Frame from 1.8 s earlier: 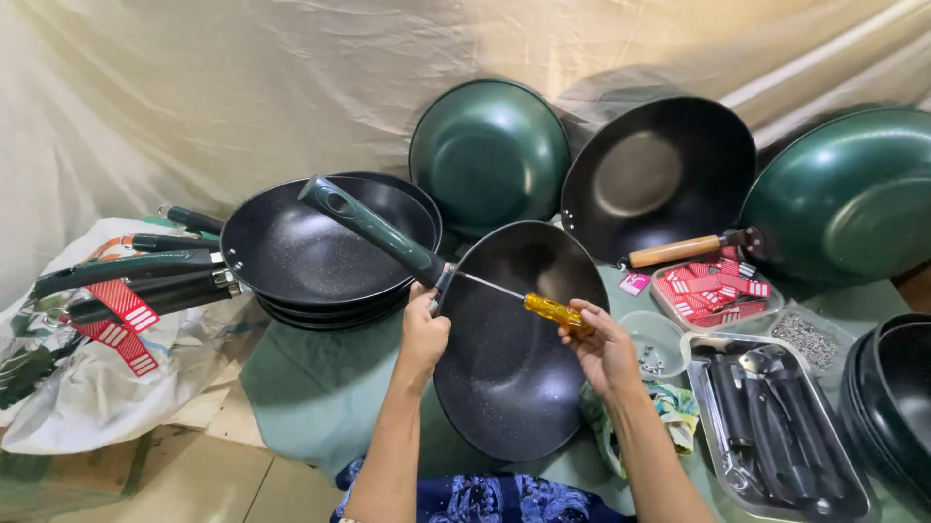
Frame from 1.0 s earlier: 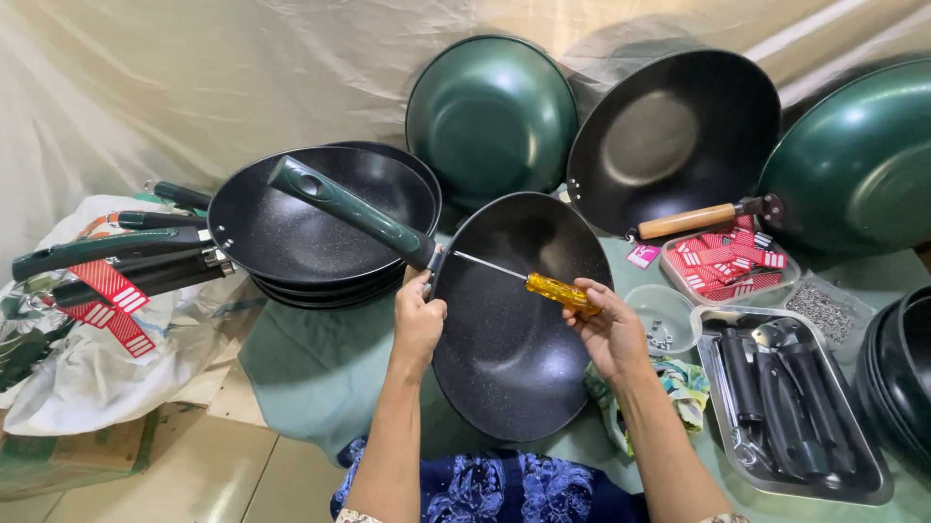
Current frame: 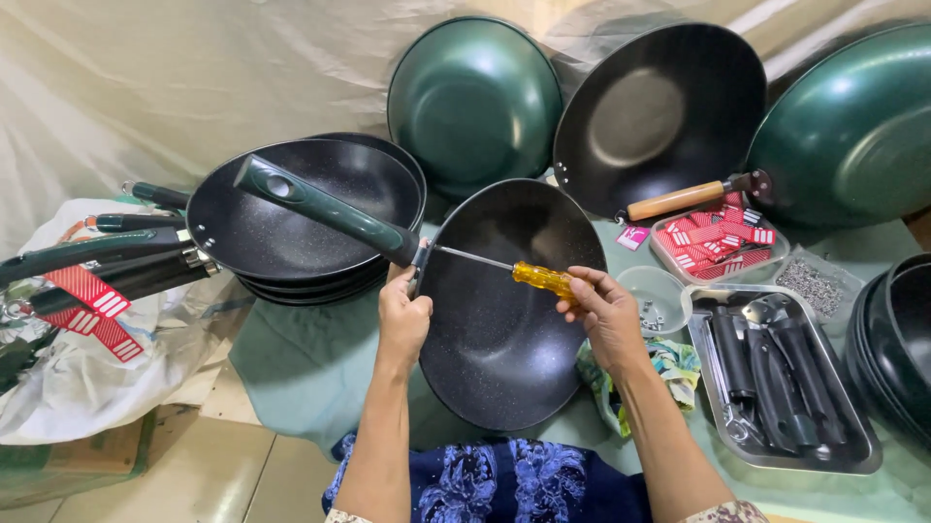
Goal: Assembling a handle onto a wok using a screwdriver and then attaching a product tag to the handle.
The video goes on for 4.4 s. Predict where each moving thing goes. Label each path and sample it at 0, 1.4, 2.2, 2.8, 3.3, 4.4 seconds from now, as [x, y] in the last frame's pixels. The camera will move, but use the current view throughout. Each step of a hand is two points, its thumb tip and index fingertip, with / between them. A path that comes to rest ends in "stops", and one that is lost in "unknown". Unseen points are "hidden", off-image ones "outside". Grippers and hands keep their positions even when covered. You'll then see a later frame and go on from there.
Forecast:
left hand: [440, 304]/[428, 250] [436, 268]/[433, 248] [433, 269]/[434, 253] [431, 269]/[433, 254] [434, 268]/[439, 265] [439, 273]/[439, 262]

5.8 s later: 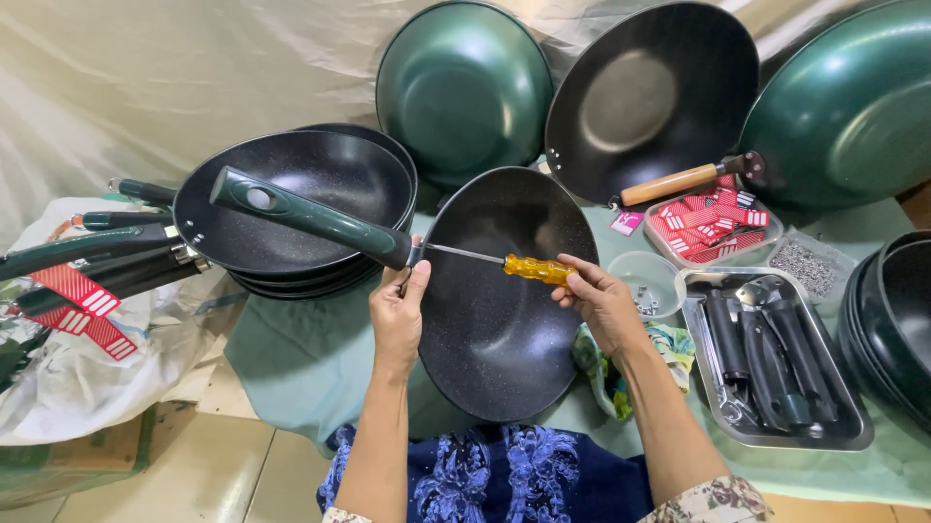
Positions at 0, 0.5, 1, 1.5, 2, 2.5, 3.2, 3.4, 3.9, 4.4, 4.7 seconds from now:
left hand: [430, 261]/[429, 246] [425, 252]/[435, 259] [425, 264]/[423, 241] [424, 249]/[436, 260] [427, 257]/[428, 246] [412, 258]/[418, 245] [415, 254]/[420, 248] [412, 255]/[418, 246] [413, 256]/[413, 244] [405, 251]/[406, 241] [404, 251]/[404, 240]

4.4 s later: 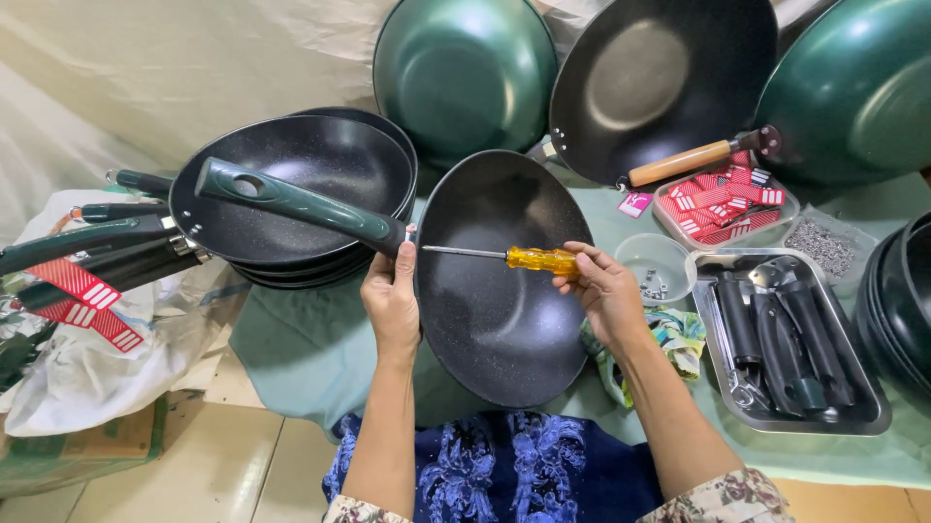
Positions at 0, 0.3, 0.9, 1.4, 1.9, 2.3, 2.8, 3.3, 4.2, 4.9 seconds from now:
right hand: [581, 252]/[570, 239] [576, 253]/[565, 240] [569, 263]/[560, 240] [570, 255]/[559, 251] [569, 265]/[567, 242] [564, 277]/[561, 253] [566, 268]/[561, 256] stops

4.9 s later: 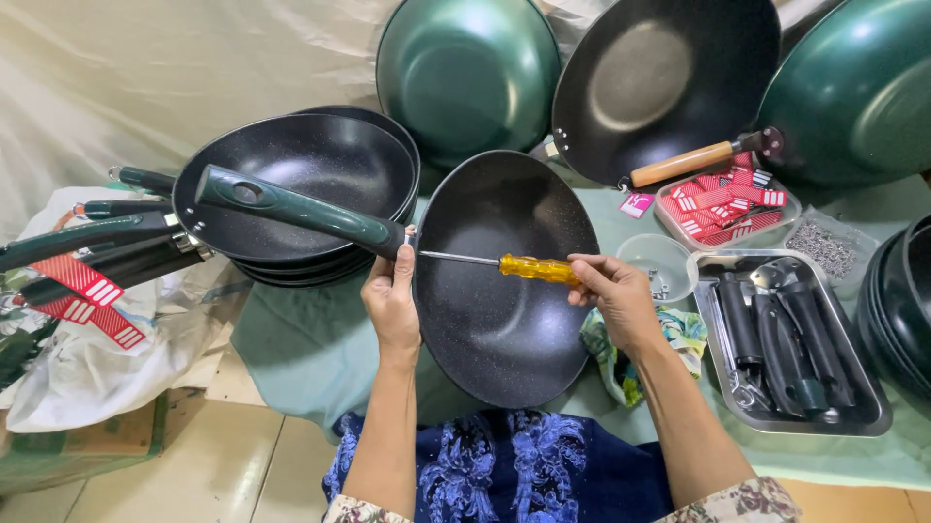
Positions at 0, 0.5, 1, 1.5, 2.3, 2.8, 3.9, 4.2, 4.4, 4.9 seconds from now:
right hand: [576, 263]/[572, 255] [572, 270]/[571, 251] [571, 268]/[564, 256] [567, 272]/[563, 256] [567, 271]/[564, 254] [575, 266]/[570, 251] [578, 269]/[570, 254] [578, 269]/[569, 254] [573, 271]/[565, 255] [570, 282]/[563, 259]

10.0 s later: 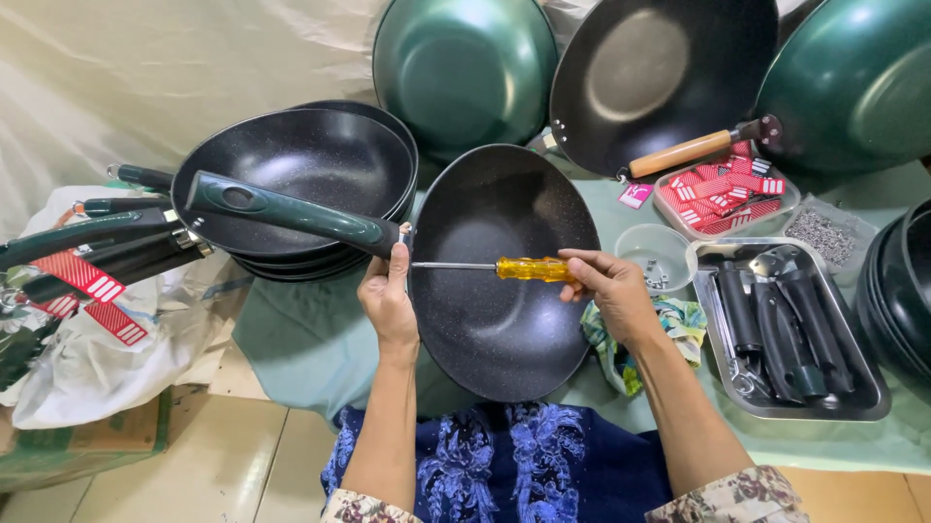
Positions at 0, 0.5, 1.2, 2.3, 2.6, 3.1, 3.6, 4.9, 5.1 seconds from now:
yellow-handled screwdriver: [505, 267] [504, 267] [506, 265] [506, 270] [511, 273] [678, 273] [780, 271] [697, 346] [697, 346]
left hand: [400, 238]/[402, 228] [398, 239]/[400, 231] [403, 239]/[403, 233] [401, 243]/[406, 231] [406, 248]/[408, 239] [413, 243]/[411, 232] [407, 239]/[406, 227] [425, 243]/[421, 238] [439, 252]/[441, 242]
right hand: [572, 261]/[565, 247] [570, 272]/[567, 247] [570, 264]/[567, 246] [568, 262]/[562, 250] [575, 262]/[570, 250] [753, 244]/[736, 247] [860, 273]/[867, 281] [578, 321]/[574, 298] [472, 360]/[474, 298]

